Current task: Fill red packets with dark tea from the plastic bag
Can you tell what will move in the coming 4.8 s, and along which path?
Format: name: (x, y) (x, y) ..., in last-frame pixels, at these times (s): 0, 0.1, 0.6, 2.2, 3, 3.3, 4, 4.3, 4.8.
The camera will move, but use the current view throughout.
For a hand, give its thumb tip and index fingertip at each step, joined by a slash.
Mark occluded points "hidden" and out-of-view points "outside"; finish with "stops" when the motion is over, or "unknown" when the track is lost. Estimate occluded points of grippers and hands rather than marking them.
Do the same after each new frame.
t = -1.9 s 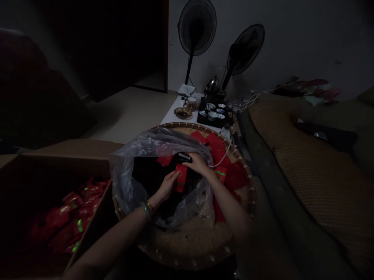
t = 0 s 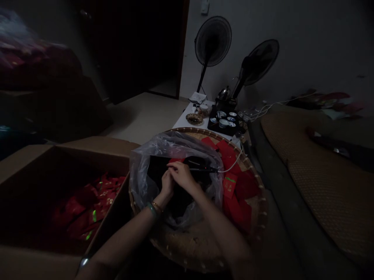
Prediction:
red tea packet with gold print: hidden hidden hidden (175, 162) (182, 188) (180, 200) (180, 199) (180, 200) (183, 191)
left hand: (172, 170)/(174, 168) (171, 171)/(171, 167) (169, 170)/(168, 166) (172, 171)/(170, 166) (178, 192)/(176, 176) (179, 190)/(177, 183) (180, 192)/(177, 186) (178, 192)/(178, 188) (178, 193)/(181, 191)
right hand: (169, 168)/(164, 164) (177, 165)/(175, 162) (174, 162)/(175, 158) (179, 153)/(180, 153) (185, 186)/(181, 176) (186, 189)/(182, 179) (186, 189)/(182, 180) (184, 189)/(184, 185) (190, 192)/(190, 193)

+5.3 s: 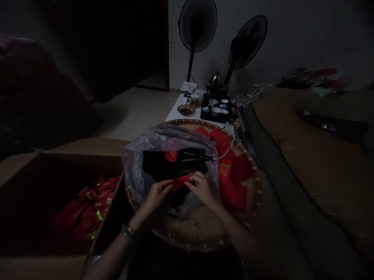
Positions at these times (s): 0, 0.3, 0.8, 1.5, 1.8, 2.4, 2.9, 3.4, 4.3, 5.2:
red tea packet with gold print: (181, 183) (182, 183) (179, 183) hidden hidden hidden hidden (169, 195) (176, 204) (177, 189)
left hand: (173, 185)/(177, 182) (173, 185)/(177, 182) (171, 182)/(174, 180) (172, 189)/(176, 177) (171, 186)/(172, 177) (167, 183)/(171, 177) (165, 184)/(171, 177) (171, 184)/(171, 181) (175, 211)/(180, 195) (174, 177)/(178, 170)
right hand: (187, 181)/(188, 182) (181, 186)/(178, 182) (184, 185)/(177, 183) (171, 188)/(172, 191) (163, 184)/(169, 192) (163, 170)/(151, 159) (159, 169)/(153, 163) (168, 167)/(166, 159) (186, 170)/(181, 170) (192, 173)/(184, 172)

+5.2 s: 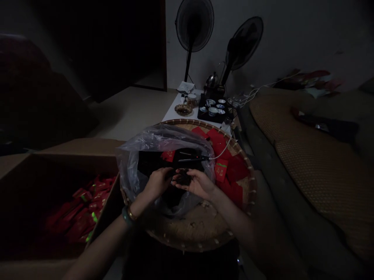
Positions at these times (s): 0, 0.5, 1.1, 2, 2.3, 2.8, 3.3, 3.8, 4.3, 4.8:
red tea packet with gold print: (173, 190) (173, 182) hidden hidden hidden hidden hidden hidden hidden hidden
left hand: (169, 178)/(174, 170) (168, 176)/(171, 173) (166, 177)/(172, 169) (163, 178)/(166, 162) (161, 179)/(166, 162) (158, 180)/(164, 162) (157, 180)/(159, 159) (156, 181)/(158, 160) (157, 186)/(158, 161) (156, 185)/(159, 163)
right hand: (187, 173)/(179, 172) (181, 178)/(175, 167) (177, 179)/(171, 171) (173, 178)/(167, 169) (171, 176)/(165, 173) (168, 179)/(165, 175) (163, 186)/(161, 179) (170, 184)/(165, 182) (162, 182)/(162, 183) (162, 195)/(166, 187)

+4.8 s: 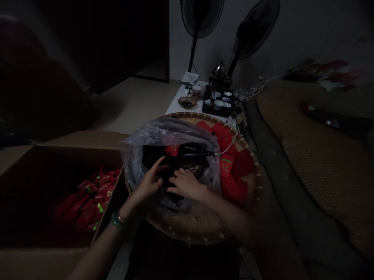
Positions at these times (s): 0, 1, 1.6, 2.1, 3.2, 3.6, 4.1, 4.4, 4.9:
left hand: (162, 181)/(164, 158) (161, 177)/(166, 174) (162, 178)/(168, 172) (161, 177)/(168, 170) (161, 178)/(168, 170) (165, 177)/(167, 171) (167, 179)/(170, 179) (167, 180)/(170, 179) (169, 176)/(170, 175)
right hand: (168, 190)/(172, 182) (181, 166)/(178, 163) (180, 168)/(179, 166) (181, 166)/(179, 164) (178, 176)/(175, 168) (172, 177)/(168, 174) (172, 177)/(170, 172) (175, 172)/(171, 172) (177, 174)/(176, 172)

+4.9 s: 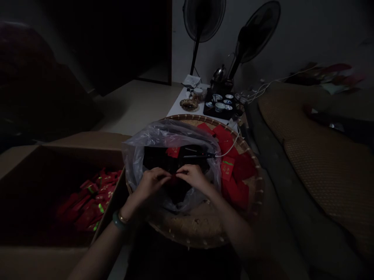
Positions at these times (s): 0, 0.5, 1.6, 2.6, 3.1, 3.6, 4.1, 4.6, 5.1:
red tea packet with gold print: (173, 180) (176, 177) (181, 175) (177, 179) (179, 176) (182, 174) (182, 171) (190, 169) (193, 172)
black corded heat sealer: (196, 153) (196, 153) (196, 153) (196, 153) (196, 153) (196, 153) (195, 153) (199, 158) (202, 161)
left hand: (169, 177)/(170, 176) (178, 193)/(176, 189) (178, 175)/(176, 170) (179, 169)/(178, 171) (182, 167)/(179, 169) (189, 173)/(187, 171) (189, 172)/(188, 167) (198, 170)/(194, 166) (201, 170)/(197, 167)
right hand: (176, 175)/(175, 173) (185, 169)/(186, 170) (183, 163)/(184, 167) (179, 172)/(184, 173) (182, 166)/(185, 166) (182, 164)/(182, 164) (194, 158)/(193, 146) (198, 164)/(194, 155) (197, 162)/(195, 156)

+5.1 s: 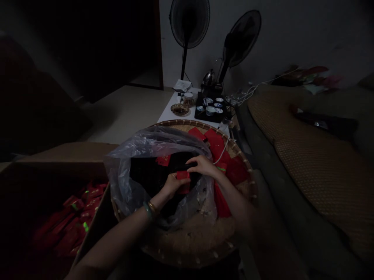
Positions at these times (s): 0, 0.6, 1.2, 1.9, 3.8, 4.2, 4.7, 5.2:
black corded heat sealer: (192, 170) (191, 166) (190, 164) (189, 161) stops
left hand: (192, 180)/(188, 177) (186, 174)/(189, 173) (175, 168)/(187, 173) (177, 167)/(187, 173) (145, 186)/(145, 179) stops
right hand: (188, 171)/(185, 164) (188, 168)/(186, 162) (187, 169)/(185, 161) (182, 165)/(181, 163) (167, 168)/(162, 154) (164, 166)/(164, 157) (162, 154)/(161, 149) (164, 147)/(165, 145)

